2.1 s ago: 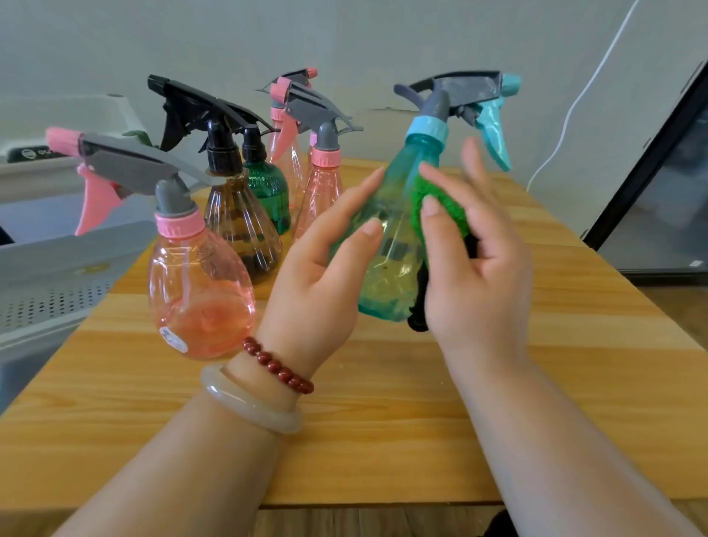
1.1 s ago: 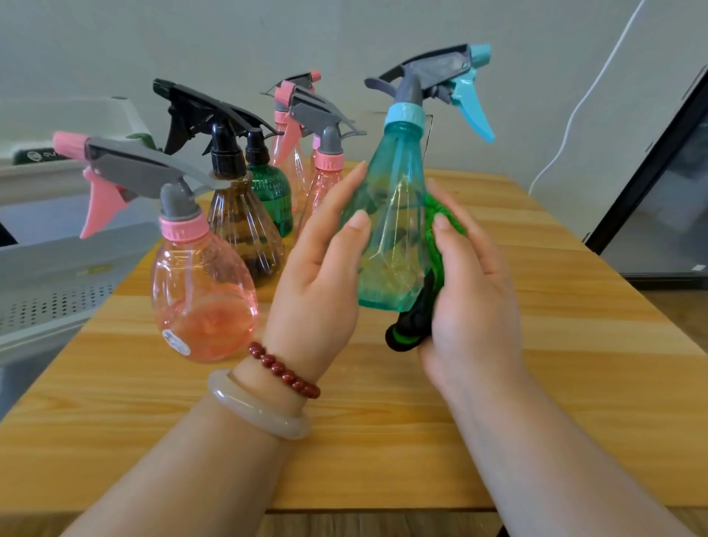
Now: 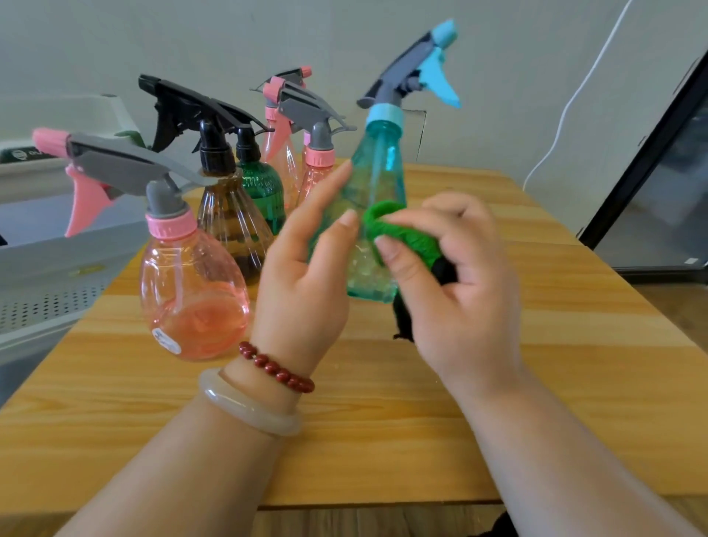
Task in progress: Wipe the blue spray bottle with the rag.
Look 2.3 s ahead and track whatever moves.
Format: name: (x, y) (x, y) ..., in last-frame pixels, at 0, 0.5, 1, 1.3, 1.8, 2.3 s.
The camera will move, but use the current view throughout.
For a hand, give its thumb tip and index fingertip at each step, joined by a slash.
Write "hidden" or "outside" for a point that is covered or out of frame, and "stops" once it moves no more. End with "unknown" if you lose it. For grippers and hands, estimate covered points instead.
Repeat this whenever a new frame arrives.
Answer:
green and black rag: (423, 252) (418, 256) (436, 241) (444, 238) (387, 255) (403, 256)
left hand: (348, 219)/(354, 160) (354, 219)/(355, 166) (357, 226)/(347, 169) (352, 205)/(368, 160) (336, 206)/(347, 166) (334, 209)/(353, 160)
right hand: (385, 233)/(384, 214) (386, 233)/(384, 214) (410, 218)/(409, 193) (419, 215)/(418, 185) (372, 243)/(358, 209) (386, 235)/(376, 207)

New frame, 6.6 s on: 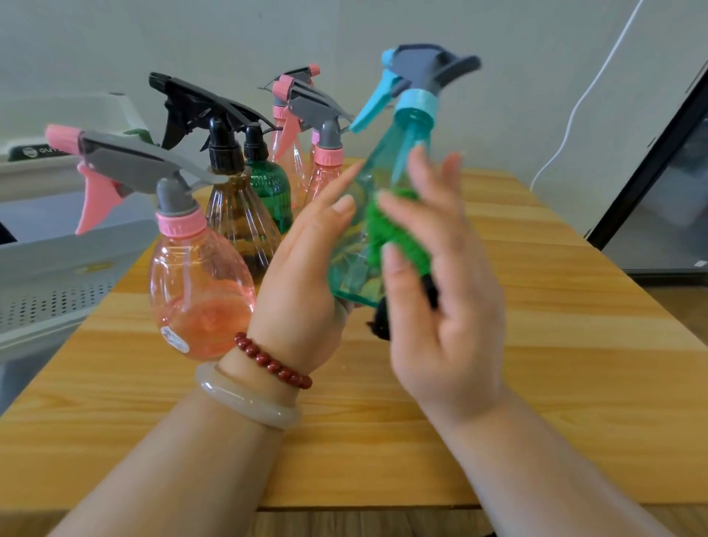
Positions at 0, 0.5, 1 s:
blue spray bottle: hidden (407, 172) (373, 194)

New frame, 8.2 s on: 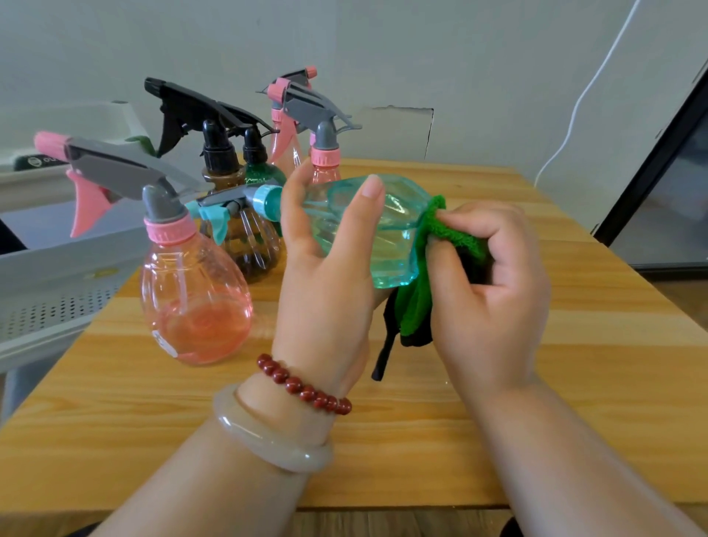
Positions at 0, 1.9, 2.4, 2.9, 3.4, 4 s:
blue spray bottle: (330, 217) (320, 201) (325, 208) (330, 216) (346, 208) (333, 224)
green and black rag: (420, 271) (421, 271) (427, 272) (423, 271) (442, 277) (422, 298)
left hand: (387, 183)/(334, 147) (363, 164)/(344, 152) unknown
right hand: (444, 238)/(442, 220) (450, 231)/(452, 211) (457, 234)/(468, 212) (445, 239)/(439, 223) (443, 231)/(444, 216) (418, 255)/(415, 243)

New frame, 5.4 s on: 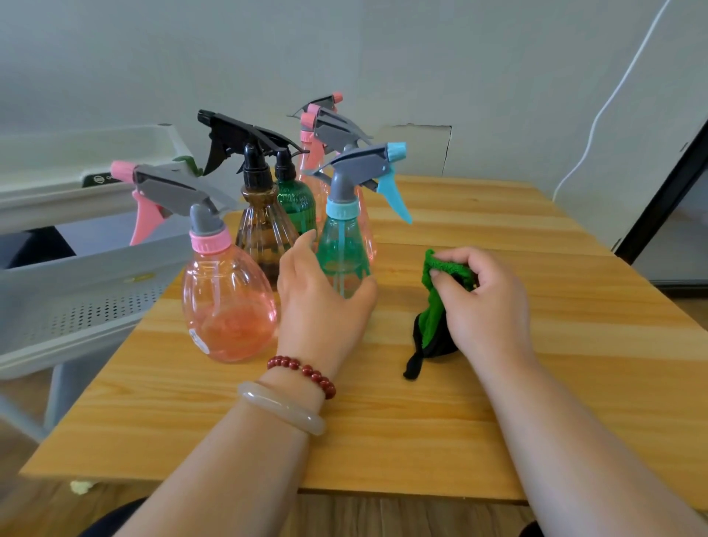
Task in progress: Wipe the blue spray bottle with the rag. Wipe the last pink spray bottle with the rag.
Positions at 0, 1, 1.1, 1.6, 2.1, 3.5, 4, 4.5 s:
blue spray bottle: (343, 238) (359, 240) (359, 241) (349, 242) stops
green and black rag: (435, 308) (434, 310) (432, 312) (430, 312) (433, 309) (373, 116) (348, 107) (356, 113)
pink spray bottle: (311, 175) (311, 175) (311, 175) (311, 175) (311, 175) (311, 175) (297, 95) (293, 101)
left hand: (372, 277)/(314, 228) (384, 277)/(328, 227) (396, 283)/(330, 233) (381, 278)/(321, 228) (389, 301)/(340, 241) (308, 72)/(311, 72) (315, 101)/(332, 80) (315, 107)/(312, 103)
right hand: (433, 269)/(432, 257) (429, 271)/(426, 260) (427, 272)/(424, 261) (426, 274)/(422, 265) (434, 275)/(427, 264) (364, 68)/(350, 60) (340, 109)/(324, 89) (323, 111)/(328, 101)

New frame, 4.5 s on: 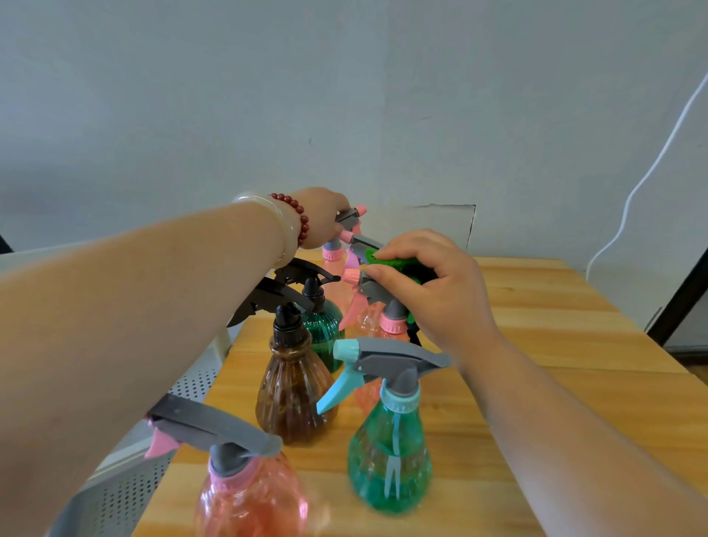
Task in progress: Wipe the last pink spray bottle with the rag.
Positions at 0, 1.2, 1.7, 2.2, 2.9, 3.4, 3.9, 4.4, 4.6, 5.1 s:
green and black rag: (405, 271) (447, 242) (538, 287) outside outside outside outside (556, 489) (552, 472) (553, 450)
pink spray bottle: (334, 266) (321, 162) (389, 139) hidden hidden outside outside outside outside outside
left hand: (347, 226)/(341, 217) (327, 94)/(342, 98) (387, 21)/(411, 33) unknown
right hand: (367, 267)/(373, 260) (426, 188)/(430, 185) (506, 162)/(519, 154) unknown

